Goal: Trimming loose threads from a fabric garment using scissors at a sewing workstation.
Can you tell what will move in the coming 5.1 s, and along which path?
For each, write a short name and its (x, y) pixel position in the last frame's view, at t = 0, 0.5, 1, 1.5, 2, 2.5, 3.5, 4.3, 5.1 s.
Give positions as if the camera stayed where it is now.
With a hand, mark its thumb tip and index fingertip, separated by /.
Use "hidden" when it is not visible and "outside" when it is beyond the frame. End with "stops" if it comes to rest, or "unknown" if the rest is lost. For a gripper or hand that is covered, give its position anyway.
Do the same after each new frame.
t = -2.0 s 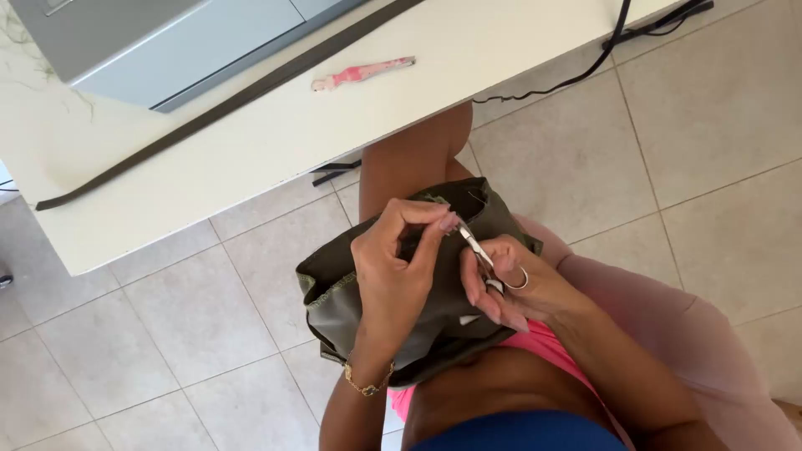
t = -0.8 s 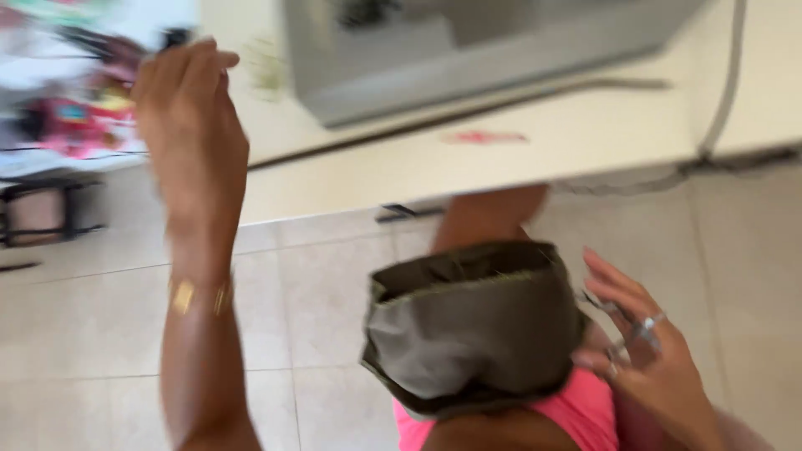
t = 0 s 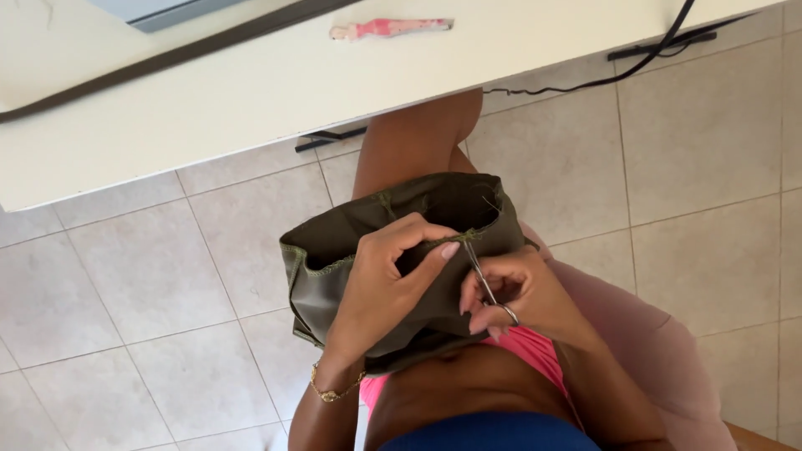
small metal scissors: (485, 283) (480, 277) (470, 289) (468, 285) (476, 276) (470, 292) (469, 289) (475, 297) (471, 299)
left hand: (455, 243)/(468, 242) (452, 256)/(467, 241) (445, 254)/(454, 246) (443, 254)/(451, 247) (442, 253)/(453, 247) (438, 251)/(449, 245) (439, 255)/(454, 243) (440, 257)/(456, 248) (442, 259)/(455, 250)
right hand: (462, 335)/(468, 307) (477, 321)/(470, 302) (476, 338)/(465, 317) (475, 333)/(465, 315) (479, 324)/(467, 301) (475, 340)/(463, 318) (476, 332)/(463, 315) (481, 340)/(466, 319) (474, 339)/(462, 320)

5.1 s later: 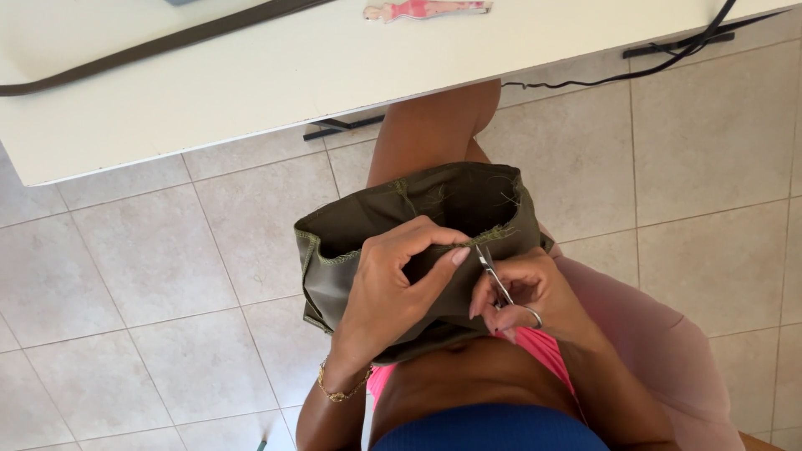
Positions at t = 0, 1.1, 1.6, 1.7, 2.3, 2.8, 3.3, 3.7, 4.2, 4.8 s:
small metal scissors: (500, 287) hidden hidden hidden outside stops
right hand: (491, 330)/(477, 311) outside unknown

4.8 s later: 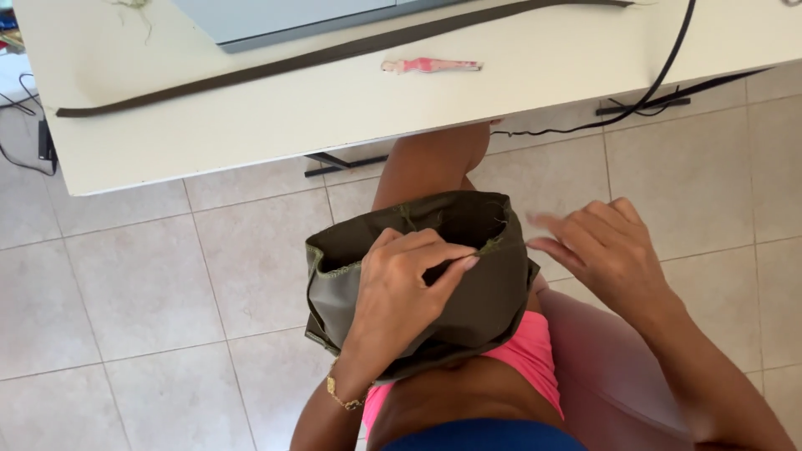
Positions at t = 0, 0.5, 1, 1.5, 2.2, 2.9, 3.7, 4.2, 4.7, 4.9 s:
left hand: (473, 256)/(472, 253) (485, 268)/(489, 265) (486, 266)/(483, 261) (459, 281)/(449, 279) (509, 270)/(495, 274) (478, 276)/(465, 234) outside (49, 60)/(60, 61) (469, 248)/(466, 237) (462, 260)/(458, 244)
right hand: (528, 239)/(541, 223) (523, 260)/(502, 280) (627, 225)/(604, 238) (652, 211)/(629, 223) (699, 199)/(672, 218) (770, 228)/(709, 232) (487, 249)/(474, 215) (485, 243)/(485, 225) (489, 229)/(491, 227) (491, 233)/(490, 231)

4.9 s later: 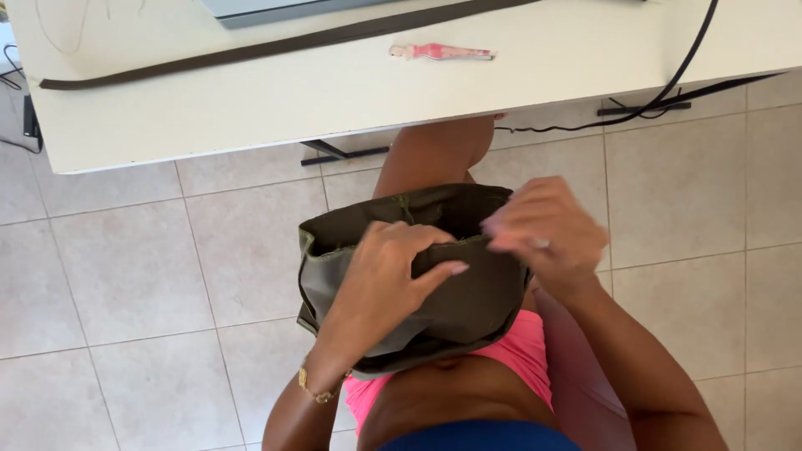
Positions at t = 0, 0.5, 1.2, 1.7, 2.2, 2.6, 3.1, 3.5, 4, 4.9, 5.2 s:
left hand: (461, 265)/(457, 248) (457, 265)/(462, 254) (456, 257)/(485, 241) (453, 261)/(484, 243) (456, 258)/(487, 238) (484, 258)/(496, 247) (483, 253)/(484, 247) (461, 248)/(463, 241) (451, 278)/(435, 258) (448, 282)/(436, 260) (455, 278)/(449, 255)
right hand: (491, 238)/(490, 235) (479, 244)/(481, 241) (479, 243)/(489, 236) (487, 250)/(497, 245) (536, 253)/(530, 230) (498, 256)/(503, 257) (507, 242)/(502, 248) (608, 224)/(597, 238) (480, 246)/(480, 229) (456, 241)/(460, 238) (586, 206)/(566, 209)

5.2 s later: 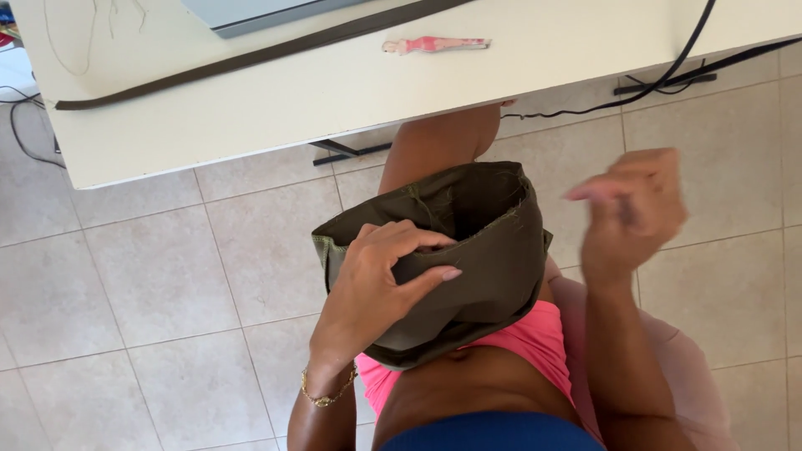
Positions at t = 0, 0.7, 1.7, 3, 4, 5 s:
olive green fabric garment: (432, 266) (428, 262) (428, 262) (444, 265) (452, 254) (452, 254)
pink figure-shaped tweezers: (435, 45) (435, 45) (430, 42) (515, 245) (536, 319) (633, 364)
left hand: (458, 269)/(452, 247) (461, 256)/(457, 240) (450, 250)/(447, 234) (471, 240)/(469, 250) (471, 252)/(473, 249) (473, 257)/(451, 213)
right hand: (592, 189)/(573, 193) (465, 227)/(462, 225) (443, 36)/(449, 40) (470, 230)/(480, 228) (483, 263)/(482, 271) (588, 348)/(553, 343)

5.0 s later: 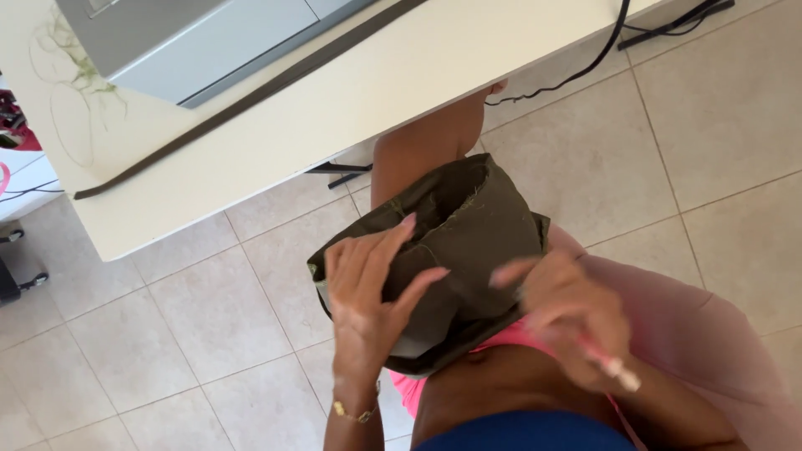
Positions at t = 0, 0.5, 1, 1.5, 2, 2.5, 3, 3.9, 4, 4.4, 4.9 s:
olive green fabric garment: (432, 263) (415, 268) (415, 273) (413, 298) (413, 298) (425, 263) stops
pink figure-shaped tweezers: (597, 353) (514, 311) (581, 267) (487, 305) (607, 246) (556, 206) (525, 233) (517, 241) (531, 238) stops
left hand: (444, 265)/(411, 228) (421, 267)/(411, 274) (433, 277)/(406, 239) (260, 289)/(293, 241) (11, 107)/(19, 44) (480, 242)/(450, 202) (463, 221)/(473, 204) (458, 229)/(468, 209) stops
right hand: (551, 342)/(525, 340) (470, 261)/(465, 259) (510, 238)/(512, 245) (521, 295)/(408, 225) (555, 225)/(543, 225) (534, 207)/(519, 202) (501, 227)/(511, 221) (492, 231)/(502, 228) (501, 225)/(509, 224) (493, 230)/(500, 228) (499, 227)/(506, 226)

